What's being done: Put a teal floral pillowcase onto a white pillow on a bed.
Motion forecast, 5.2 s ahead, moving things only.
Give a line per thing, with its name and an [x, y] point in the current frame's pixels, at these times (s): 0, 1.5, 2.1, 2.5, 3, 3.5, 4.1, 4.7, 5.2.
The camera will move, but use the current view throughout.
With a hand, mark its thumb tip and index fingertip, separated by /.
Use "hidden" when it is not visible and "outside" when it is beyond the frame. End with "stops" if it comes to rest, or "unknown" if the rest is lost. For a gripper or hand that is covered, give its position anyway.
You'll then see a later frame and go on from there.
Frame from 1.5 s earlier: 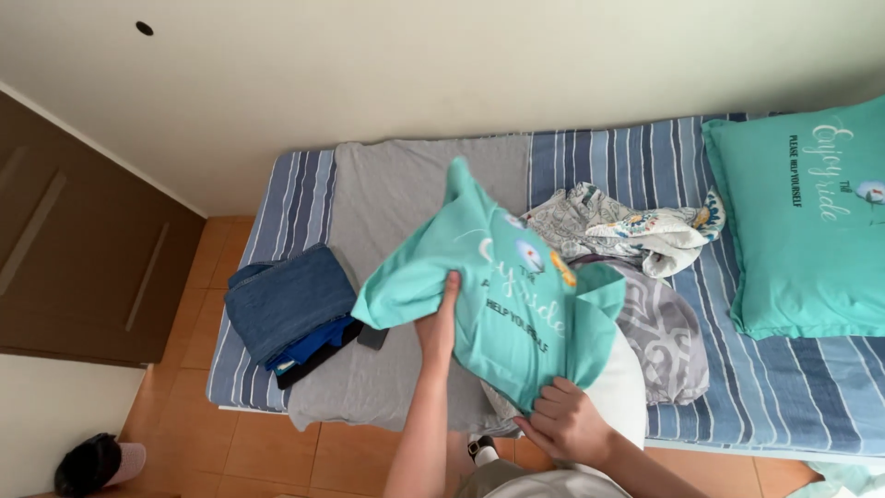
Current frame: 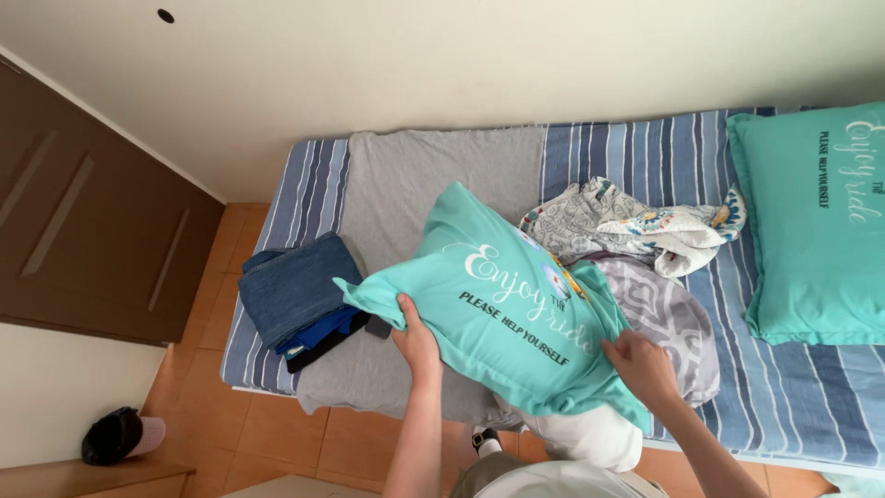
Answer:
teal floral pillowcase: [498, 307] [469, 305] [460, 306] [460, 314] [457, 313] [458, 322] [490, 312] [493, 308] [538, 302]
white pillow: [584, 432] hidden hidden hidden hidden hidden hidden hidden [426, 388]
left hand: [402, 299]/[413, 294] [506, 325]/[496, 313] [514, 350]/[516, 346] [513, 354]/[510, 354] [501, 347]/[500, 347] [523, 353]/[523, 355] [398, 325]/[401, 333] [383, 333]/[393, 335] [455, 331]/[457, 335]
right hand: [606, 348]/[623, 366] [561, 296]/[563, 294] [546, 293]/[549, 283] [541, 284]/[550, 291] [534, 284]/[538, 301] [533, 299]/[536, 294] [568, 303]/[569, 313] [577, 291]/[566, 295] [607, 304]/[620, 301]

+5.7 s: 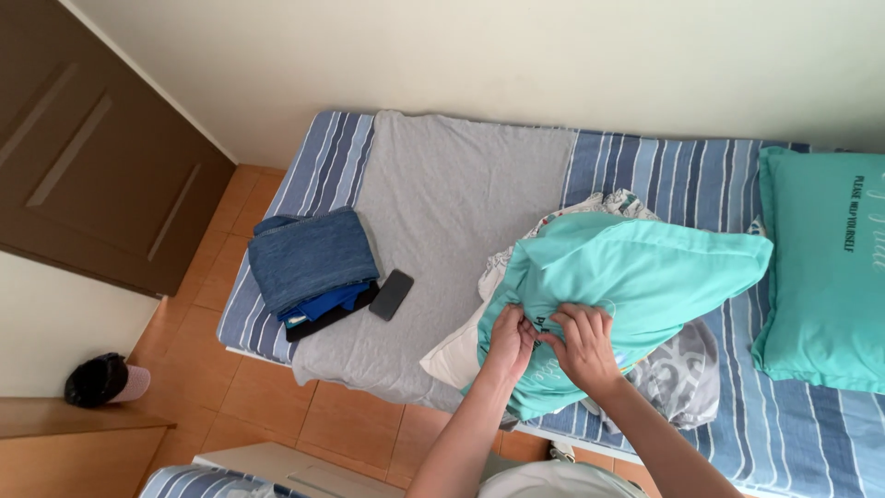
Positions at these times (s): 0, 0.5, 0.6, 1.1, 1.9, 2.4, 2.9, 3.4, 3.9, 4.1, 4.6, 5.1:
teal floral pillowcase: [602, 293] [609, 304] [607, 305] [593, 318] [576, 310] [562, 291] [576, 277] [578, 273] [582, 273] [582, 272] [581, 266] [570, 271]
left hand: [520, 307]/[517, 312] [537, 303]/[530, 307] [531, 304]/[528, 315] [482, 305]/[476, 309] [496, 257]/[489, 269] [529, 302]/[472, 270] [514, 248]/[505, 245] [523, 250]/[513, 247] [527, 243]/[517, 249] [527, 240]/[519, 237] [528, 238]/[518, 237] [508, 230]/[500, 228]
right hand: [544, 334]/[554, 315] [553, 348]/[564, 350] [551, 352]/[564, 352] [592, 292]/[596, 272] [559, 369]/[591, 330] [546, 343]/[550, 341] [554, 328]/[562, 323] [545, 325]/[547, 316] [537, 326]/[536, 317] [531, 329]/[529, 311] [529, 321]/[531, 304] [528, 352]/[527, 352]

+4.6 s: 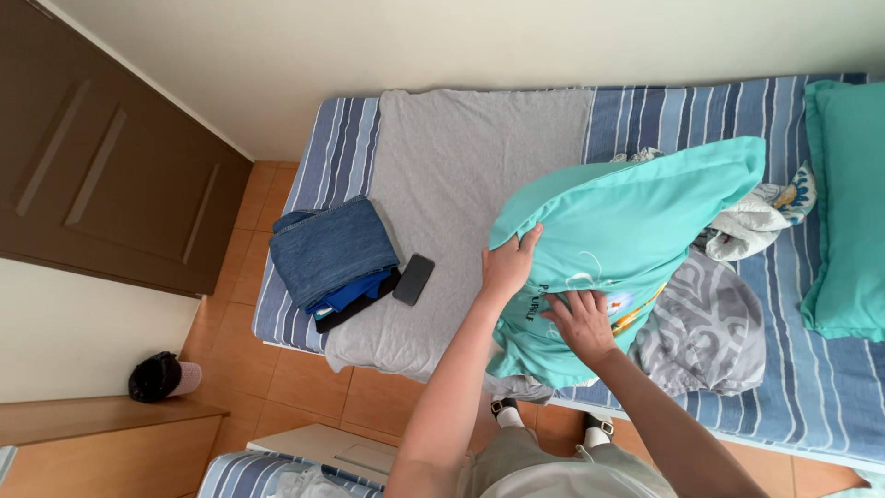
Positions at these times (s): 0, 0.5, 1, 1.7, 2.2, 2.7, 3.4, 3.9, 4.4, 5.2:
teal floral pillowcase: [597, 252] [587, 257] [550, 258] [495, 292] [461, 332] [461, 321] [464, 315] [540, 286] [564, 340] [563, 354]
white pillow: hidden hidden [470, 359] hidden hidden [648, 271] [655, 242] [702, 184] [679, 272] [578, 255]
left hand: [539, 228]/[528, 225] [517, 219]/[509, 217] [464, 236]/[462, 237] [614, 281]/[551, 219] [547, 296]/[519, 283] [426, 306]/[403, 291] [300, 311]/[319, 276] [351, 326]/[337, 339] [553, 326]/[557, 305] [504, 307]/[506, 292]
right hand: [546, 312]/[547, 294] [546, 342]/[546, 343] [587, 308]/[581, 297] [544, 385]/[543, 379] [569, 336]/[578, 336] [568, 293]/[583, 301] [647, 287]/[636, 285] [681, 238]/[678, 252] [572, 315]/[569, 317] [648, 340]/[637, 336]

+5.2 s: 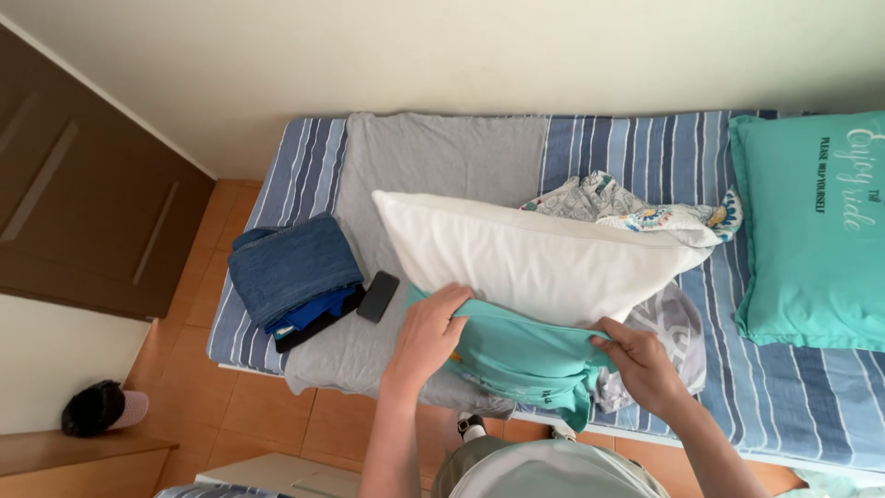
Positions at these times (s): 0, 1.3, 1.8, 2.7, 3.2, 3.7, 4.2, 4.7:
teal floral pillowcase: [523, 357] [550, 388] [539, 399] [544, 409] [549, 393] [518, 384] [493, 409] [484, 407]
white pillow: [532, 263] [538, 286] [552, 297] [565, 301] [573, 280] [488, 266] [427, 304] [453, 280]
left hand: [465, 312]/[467, 298] [573, 374]/[560, 332] [522, 393]/[554, 375] [550, 438]/[534, 411] [558, 404]/[540, 371] [521, 323]/[508, 334] [544, 345]/[522, 345] [511, 331]/[496, 332]
right hand: [599, 341]/[590, 339] [603, 349]/[599, 361] [568, 385]/[588, 404] [564, 392]/[556, 388] [612, 335]/[595, 333] [593, 266]/[585, 253] [549, 344]/[538, 332] [541, 412]/[519, 355]

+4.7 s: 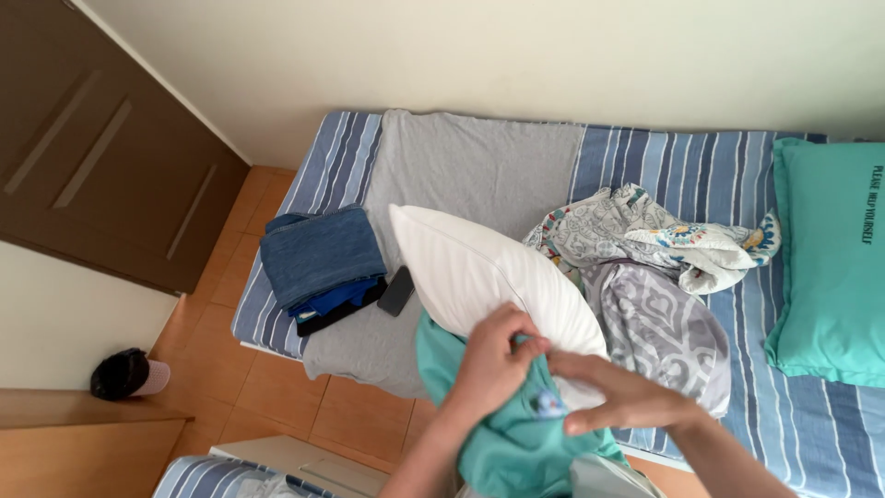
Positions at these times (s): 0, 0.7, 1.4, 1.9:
teal floral pillowcase: [512, 415] [550, 398] [551, 390] [570, 425]
white pillow: [491, 284] [518, 291] [552, 296] [593, 371]
left hand: [548, 343]/[532, 342] [517, 363]/[519, 352] [533, 324]/[534, 313] [542, 407]/[529, 394]
right hand: [569, 428]/[550, 366] [592, 363]/[590, 378] [584, 300]/[599, 287] [562, 349]/[561, 338]

